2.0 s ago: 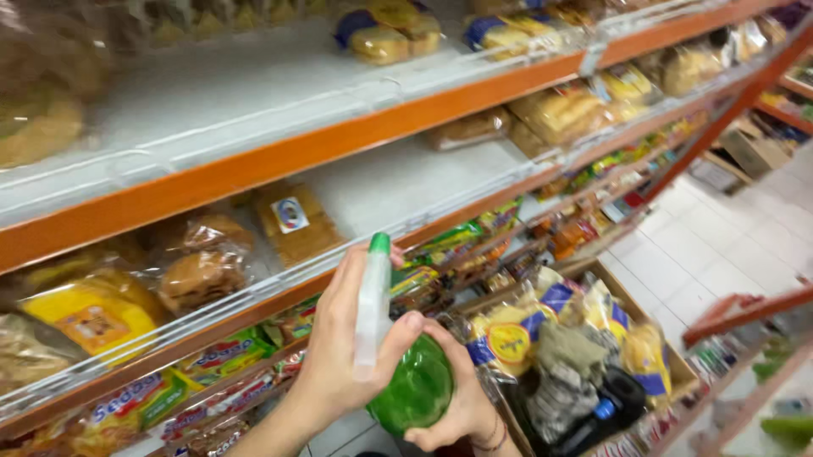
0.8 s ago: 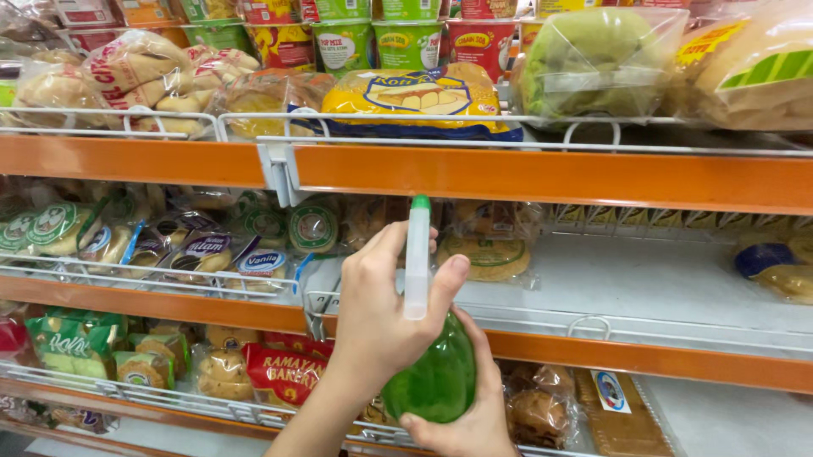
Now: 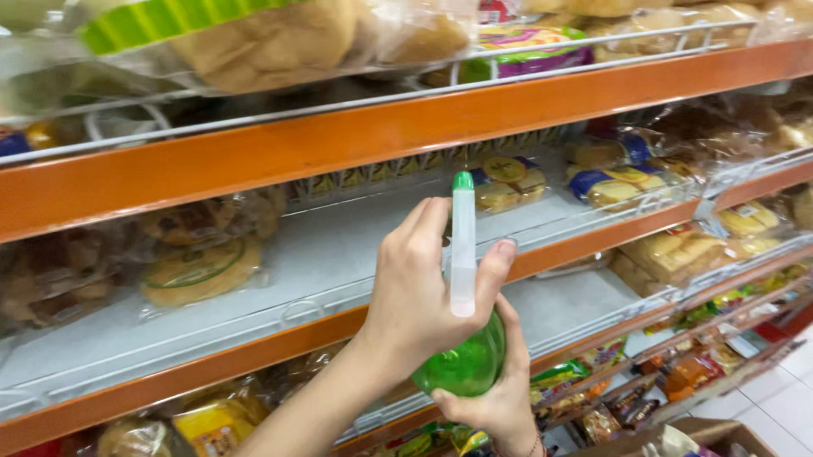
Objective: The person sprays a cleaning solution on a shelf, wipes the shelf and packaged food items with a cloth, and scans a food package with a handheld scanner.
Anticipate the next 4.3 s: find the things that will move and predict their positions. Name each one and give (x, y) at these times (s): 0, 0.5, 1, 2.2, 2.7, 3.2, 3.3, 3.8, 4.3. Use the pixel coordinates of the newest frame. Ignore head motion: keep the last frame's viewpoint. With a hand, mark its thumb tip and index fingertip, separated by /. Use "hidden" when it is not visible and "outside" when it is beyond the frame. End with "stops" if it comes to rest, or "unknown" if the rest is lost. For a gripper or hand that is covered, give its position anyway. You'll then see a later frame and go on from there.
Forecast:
green spray bottle: (462, 345) (604, 318) (664, 304) (517, 401) outside outside outside outside outside
left hand: (505, 248)/(463, 239) (673, 229)/(629, 208) (733, 223)/(699, 205) (542, 331)/(513, 309) (353, 391)/(328, 370) outside outside outside outside
right hand: (439, 391)/(483, 288) (564, 353)/(612, 277) (617, 343)/(676, 281) (488, 430)/(524, 370) outside/(373, 409) outside outside outside outside

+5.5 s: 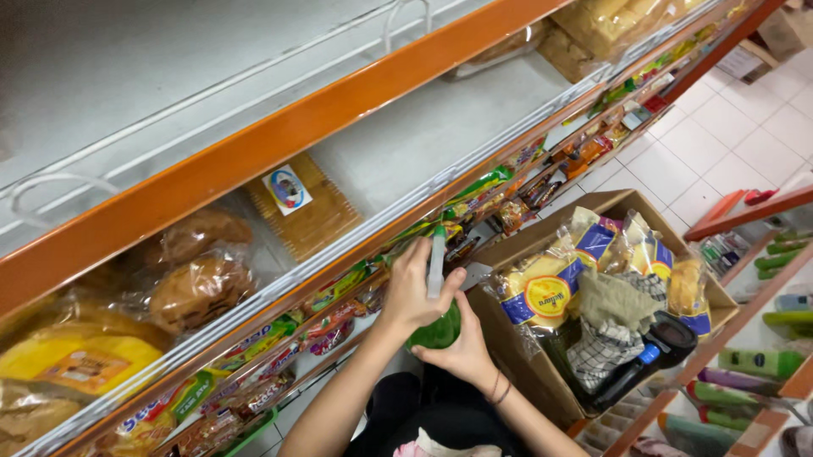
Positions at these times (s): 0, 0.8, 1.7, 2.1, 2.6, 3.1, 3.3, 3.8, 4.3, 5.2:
green spray bottle: (436, 322) (473, 285) (547, 305) (590, 288) (591, 281) (602, 284) stops
olive-green cloth: (615, 302) (615, 302) (607, 281) (731, 312) (717, 325) (680, 307) (657, 304) (607, 308) (490, 313) (285, 388)
left hand: (464, 272)/(438, 251) (540, 226)/(519, 204) (639, 259)/(617, 229) (664, 217)/(673, 207) (650, 201)/(633, 187) (658, 226)/(650, 206) (700, 285)/(711, 239) (615, 316)/(620, 293) (453, 381)/(451, 360) outside/(112, 439)
right hand: (416, 348)/(437, 295) (463, 297)/(497, 247) (624, 290)/(665, 272) (778, 325)/(788, 319) (780, 340)/(782, 325) (729, 321)/(738, 318) (708, 318)/(724, 320) (666, 302)/(696, 305) (529, 286)/(553, 245) (268, 415)/(258, 405)

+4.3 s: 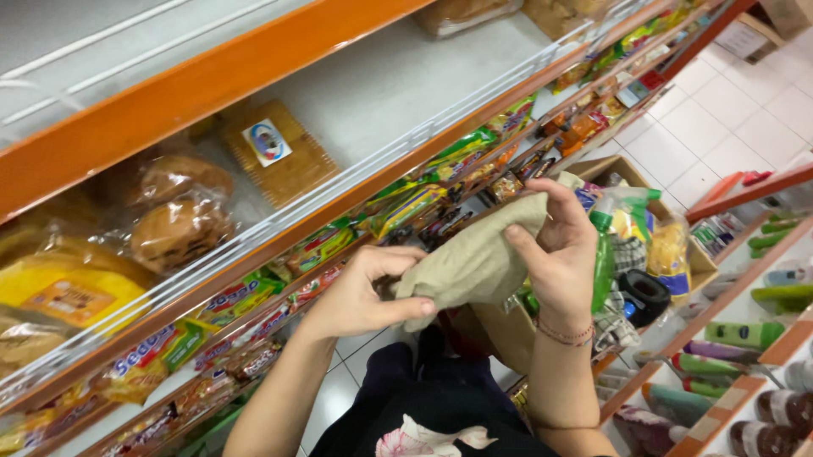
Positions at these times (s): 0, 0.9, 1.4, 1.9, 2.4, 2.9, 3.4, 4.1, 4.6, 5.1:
olive-green cloth: (473, 261) (225, 354) outside hidden hidden hidden hidden hidden hidden outside
left hand: (430, 310)/(429, 293) (149, 397)/(111, 341) outside unknown
right hand: (507, 228)/(531, 187) (256, 335)/(246, 327) (2, 323)/outside outside unknown

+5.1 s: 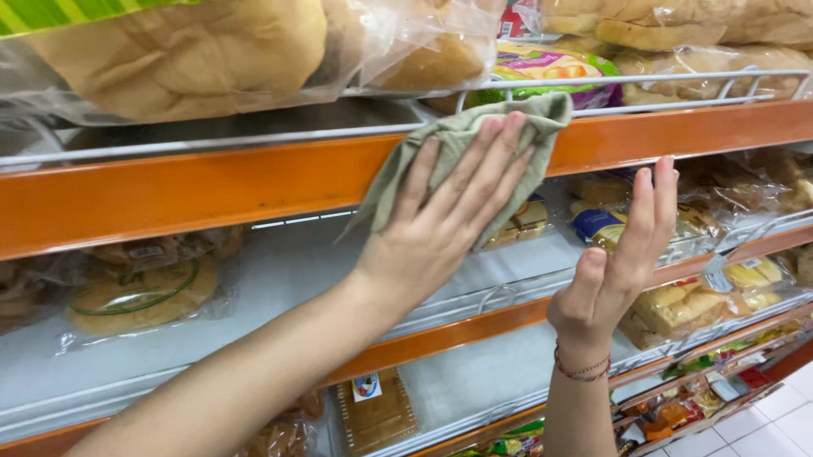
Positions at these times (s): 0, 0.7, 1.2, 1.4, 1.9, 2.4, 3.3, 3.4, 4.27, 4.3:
olive-green cloth: (467, 168) (292, 173) (414, 182) (516, 169) (668, 146) (753, 138) (636, 155) (577, 153) outside outside
left hand: (483, 205)/(513, 150) (317, 209)/(340, 142) (445, 210)/(474, 151) (535, 200)/(571, 142) (673, 181)/(714, 128) (750, 167)/(810, 114) (631, 193)/(681, 154) (574, 197)/(619, 156) (45, 270)/outside (94, 266)/outside
right hand: (600, 241)/(647, 166) (465, 245)/(514, 161) (594, 214)/(656, 146) (644, 200)/(712, 141) (756, 203)/outside (796, 208)/outside (683, 226)/(722, 166) (635, 230)/(674, 165) (238, 362)/(283, 233) (218, 367)/(264, 236)

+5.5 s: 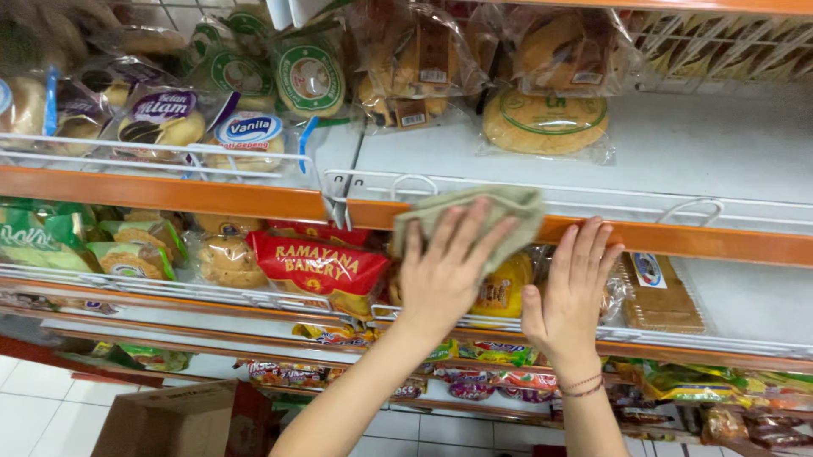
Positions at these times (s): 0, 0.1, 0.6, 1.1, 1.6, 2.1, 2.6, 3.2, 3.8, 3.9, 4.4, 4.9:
olive-green cloth: (470, 222) (397, 218) (402, 209) (401, 218) (530, 232) (743, 231) (620, 228) (640, 222) (529, 217) (475, 207) (479, 224) (399, 216)
left hand: (469, 245)/(507, 213) (433, 252)/(432, 199) (453, 242)/(426, 190) (453, 241)/(432, 205) (535, 253)/(586, 225) (727, 256)/outside (655, 255)/(665, 206) (654, 243)/(689, 207) (530, 244)/(563, 203) (486, 237)/(500, 194) (491, 254)/(512, 210) (446, 249)/(412, 199)
right hand: (528, 279)/(574, 223) (527, 275)/(575, 222) (519, 271)/(569, 218) (527, 276)/(570, 220) (687, 308)/(700, 242) outside outside (758, 283)/(782, 231) (624, 295)/(634, 240) (599, 298)/(609, 243) (584, 291)/(604, 236) (539, 269)/(556, 222)

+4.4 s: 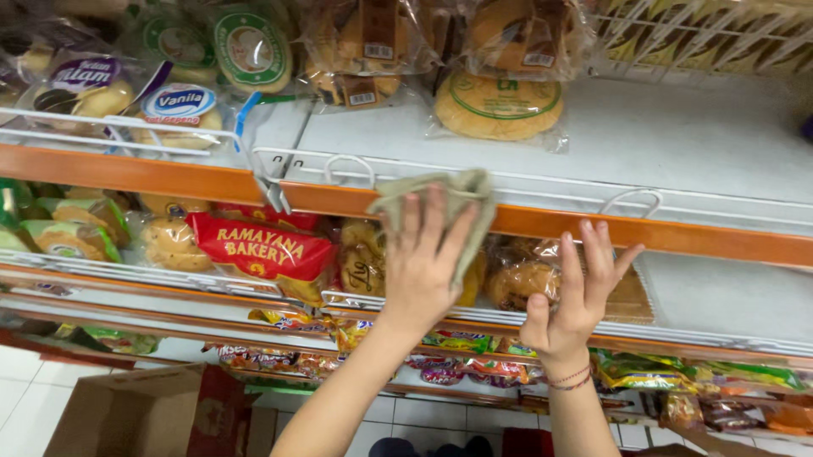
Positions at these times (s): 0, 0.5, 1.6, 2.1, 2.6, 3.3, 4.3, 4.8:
olive-green cloth: (438, 216) (346, 205) (386, 233) (435, 241) (338, 237) (346, 243) (479, 245) (700, 250)
left hand: (451, 248)/(472, 202) (401, 242)/(359, 187) (404, 256)/(418, 224) (459, 277)/(493, 244) (388, 270)/(393, 223) (392, 265)/(393, 224) (522, 271)/(543, 229) (764, 282)/(794, 232)
right hand: (540, 291)/(564, 234) (497, 266)/(516, 217) (513, 291)/(542, 282) (511, 291)/(541, 279) (509, 288)/(539, 272) (507, 284)/(532, 254) (605, 316)/(607, 278) (763, 326)/(758, 293)

